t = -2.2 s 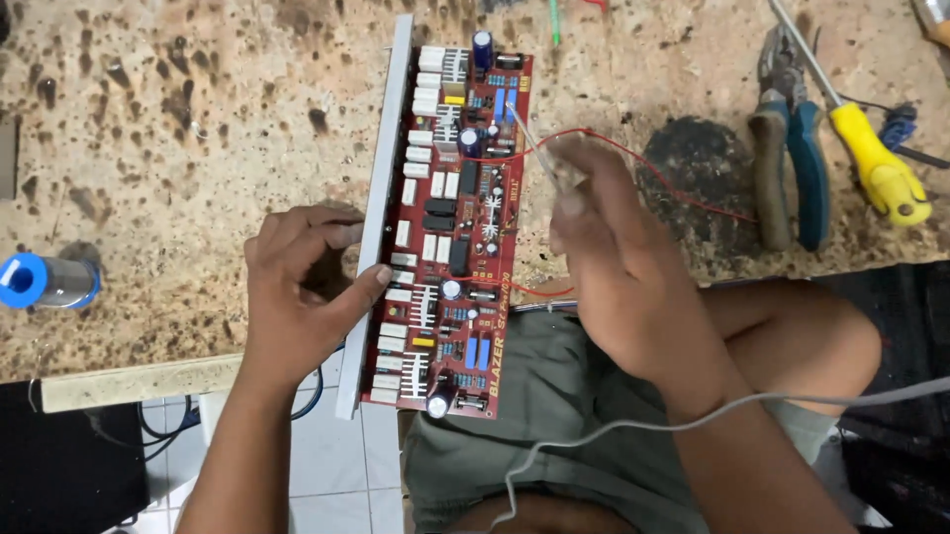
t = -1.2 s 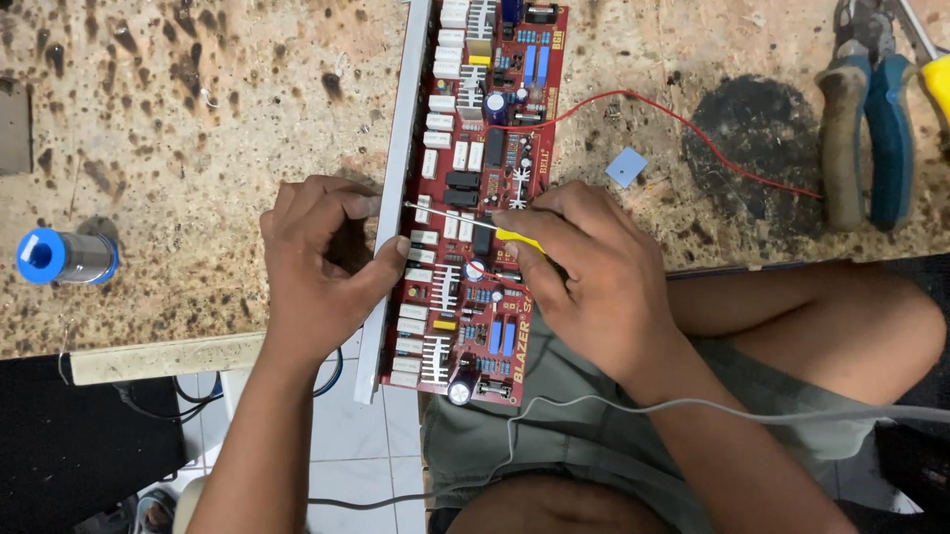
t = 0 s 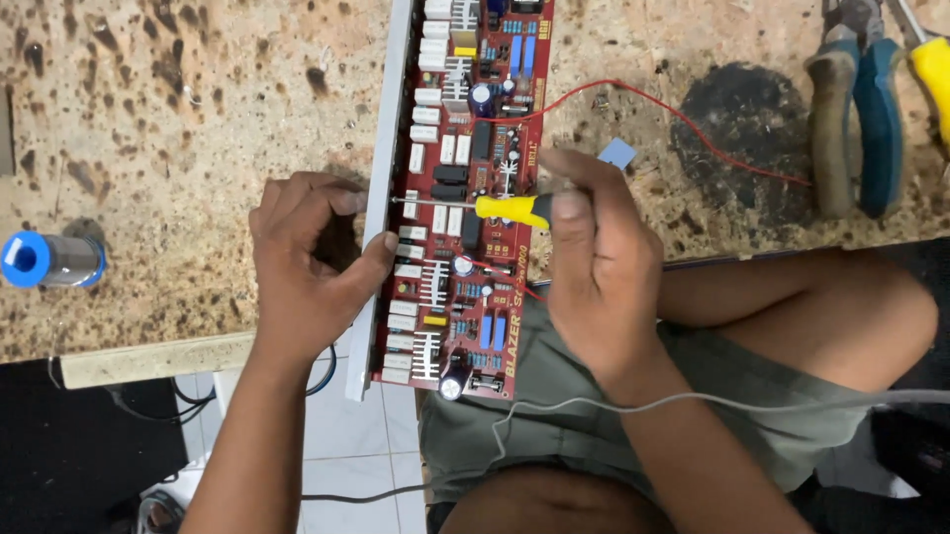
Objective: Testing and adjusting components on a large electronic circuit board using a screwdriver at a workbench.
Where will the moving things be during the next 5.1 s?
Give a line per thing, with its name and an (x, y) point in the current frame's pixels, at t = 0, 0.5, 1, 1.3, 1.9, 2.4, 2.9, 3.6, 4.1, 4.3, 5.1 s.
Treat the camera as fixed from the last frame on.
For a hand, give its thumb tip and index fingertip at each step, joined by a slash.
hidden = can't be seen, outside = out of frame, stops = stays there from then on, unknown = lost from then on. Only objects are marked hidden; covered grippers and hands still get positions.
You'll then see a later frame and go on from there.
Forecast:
red circuit board with aluminium heatsink: (451, 187) (461, 187) (464, 188) (462, 191) (466, 189) (507, 216) (507, 216) (472, 183) stops
small yellow and black screwdriver: (499, 208) (511, 210) (518, 204) (518, 190) (525, 210) (930, 241) (927, 287) (580, 219) (528, 218) (523, 218) (464, 208)
left hand: (389, 237)/(363, 215) (400, 228)/(392, 188) (382, 198)/(381, 212) (393, 202)/(379, 211) (403, 203)/(386, 214) (655, 136)/(622, 147) (702, 92)/(727, 12) (406, 264)/(386, 206) (398, 262)/(390, 208) stops
right hand: (573, 209)/(554, 153) (557, 200)/(543, 133) (563, 195)/(535, 139) (543, 188)/(543, 123) (531, 212)/(526, 139) outside/(948, 252) (876, 339)/(927, 299) (578, 226)/(583, 216) (525, 224)/(530, 226) (523, 225)/(528, 224) (512, 232)/(496, 231)

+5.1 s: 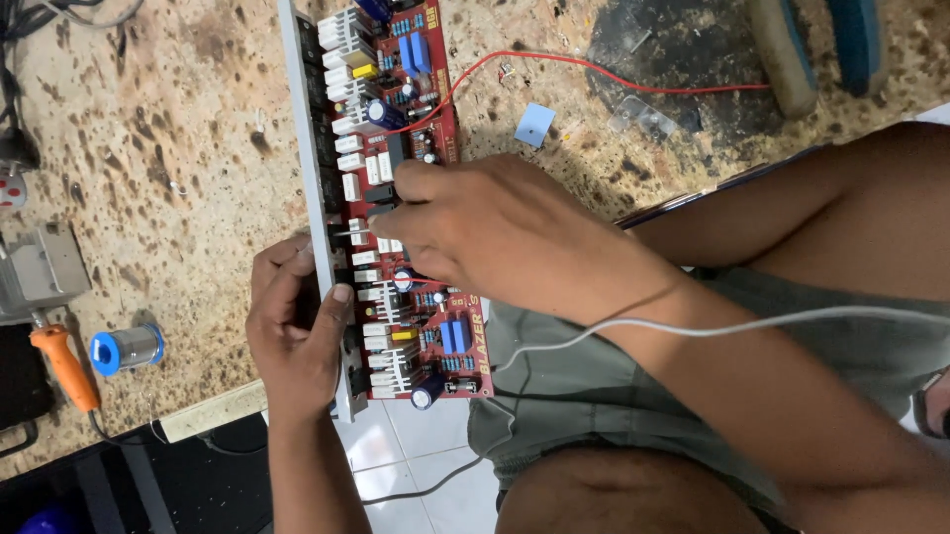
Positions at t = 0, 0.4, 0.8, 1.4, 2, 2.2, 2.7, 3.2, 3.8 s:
red circuit board with aluminium heatsink: (384, 199) (386, 200) (384, 202) (379, 204) (387, 206) (389, 209) (390, 212) (387, 213) (382, 224)
small yellow and black screwdriver: (365, 230) (374, 233) (364, 242) (354, 240) (401, 233) (410, 236) (443, 235) (749, 251) (775, 291)
left hand: (340, 284)/(323, 243) (340, 285)/(320, 244) (337, 287)/(315, 247) (335, 288)/(326, 250) (333, 290)/(321, 248) (334, 290)/(322, 245) (334, 290)/(321, 245) (323, 287)/(307, 250) (521, 158)/(509, 115)
right hand: (424, 237)/(405, 242) (437, 253)/(405, 234) (418, 260)/(389, 245) (418, 256)/(380, 253) (447, 249)/(396, 219) (458, 248)/(397, 216) (477, 246)/(423, 218) (747, 273)/(728, 229) (785, 297)/(777, 270)

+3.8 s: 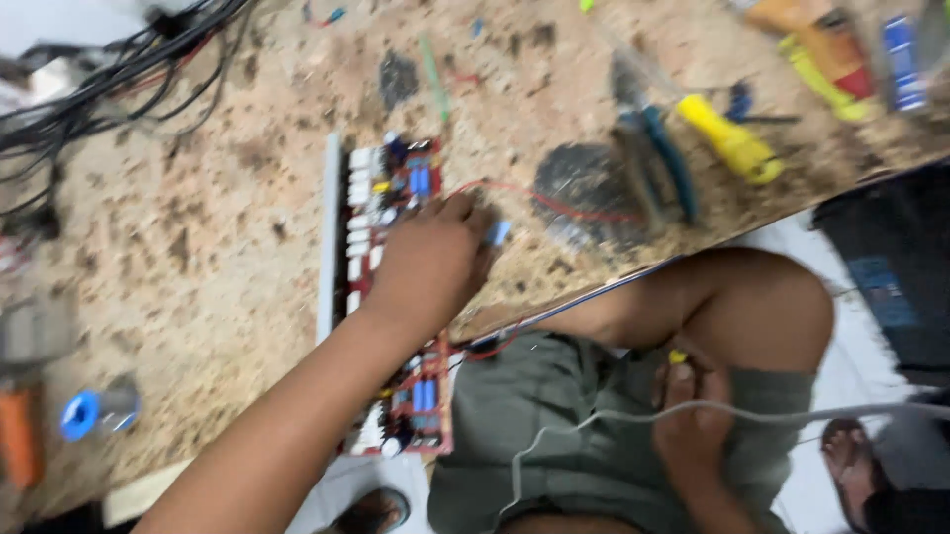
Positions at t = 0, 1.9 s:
small yellow and black screwdriver: (677, 357) (543, 151)
small light blue insulating pad: (500, 233) (489, 472)
left hand: (490, 250)/(482, 221) (497, 460)/(501, 474)
right hand: (686, 364)/(679, 344) (496, 480)/(484, 459)

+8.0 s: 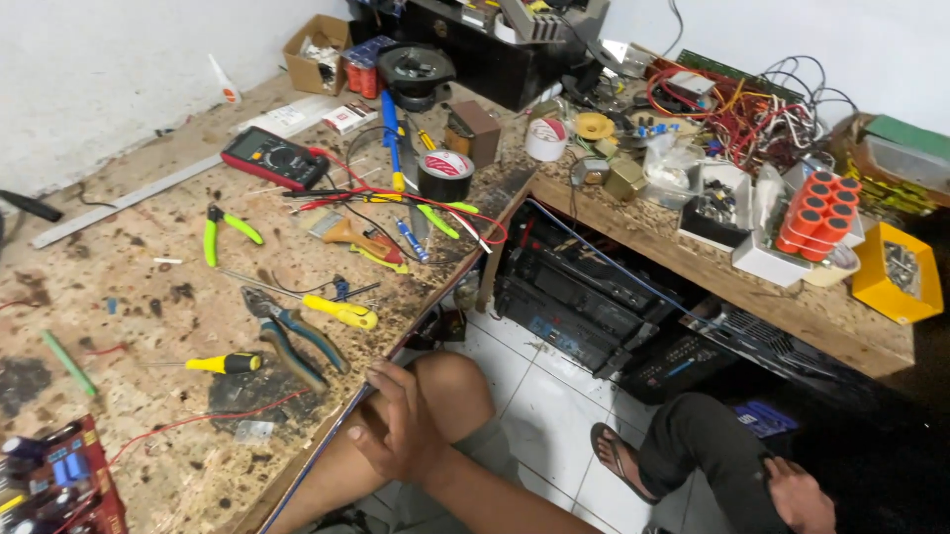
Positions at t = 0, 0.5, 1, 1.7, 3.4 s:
red circuit board with aluminium heatsink: (52, 487) (52, 487) (52, 487) outside (7, 517)
right hand: (357, 425)/(370, 372) outside outside outside (427, 454)/(419, 457)

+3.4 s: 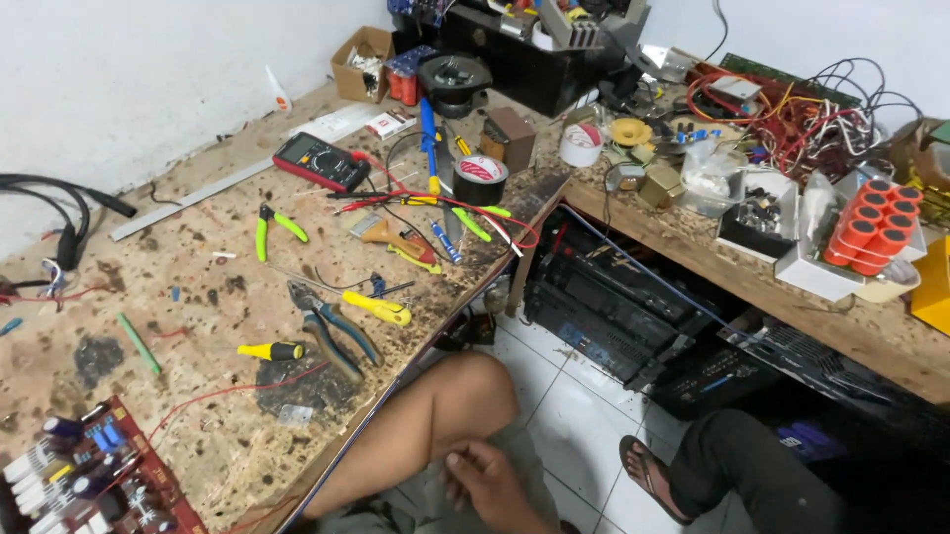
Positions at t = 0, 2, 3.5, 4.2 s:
red circuit board with aluminium heatsink: (82, 482) (82, 482) (82, 482) outside
right hand: (452, 455)/(445, 459) (790, 276)/(835, 274) (458, 450)/(451, 436) outside

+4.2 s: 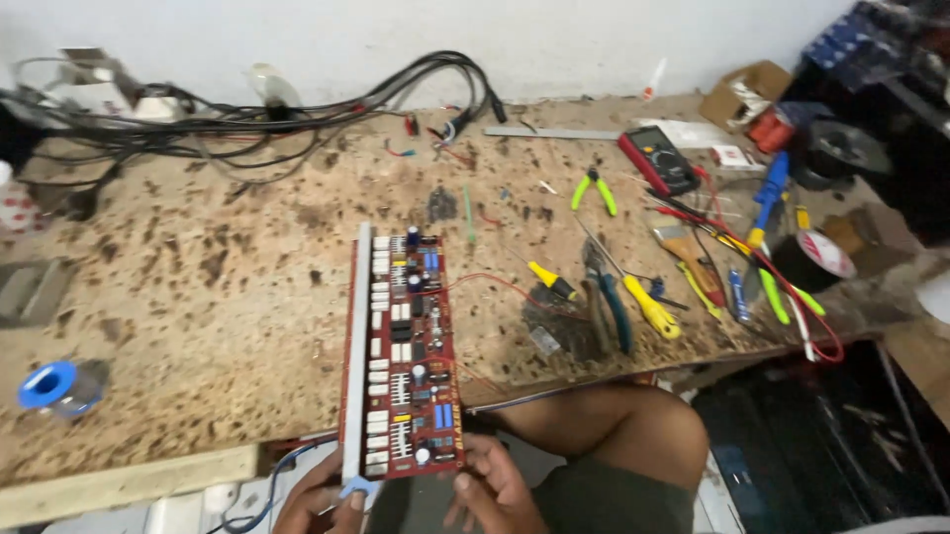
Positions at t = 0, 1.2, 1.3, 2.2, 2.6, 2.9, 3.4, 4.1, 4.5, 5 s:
red circuit board with aluminium heatsink: (404, 347) (409, 346) (409, 346) (392, 342) (355, 361) (387, 397) (400, 378) (379, 387) stops
small light blue insulating pad: (358, 487) (433, 533) (465, 511) (457, 468) (472, 484) (532, 478) (591, 471) (583, 468) (528, 433) (434, 442)
left hand: (360, 490)/(355, 478) outside/(411, 533) (397, 515)/(392, 493) (342, 429)/(328, 390) (250, 455)/(260, 409) (244, 463)/(276, 415) (246, 422)/(285, 398) (257, 405)/(268, 387) (260, 396)/(251, 385) (360, 454)/(350, 433)
right hand: (467, 460)/(459, 435) (444, 526)/(438, 520) (469, 505)/(463, 502) (463, 459)/(458, 466) (479, 482)/(471, 483) (589, 474)/(587, 473) (601, 478)/(602, 477) (595, 474)/(588, 479) (537, 436)/(533, 424) (445, 449)/(444, 422)

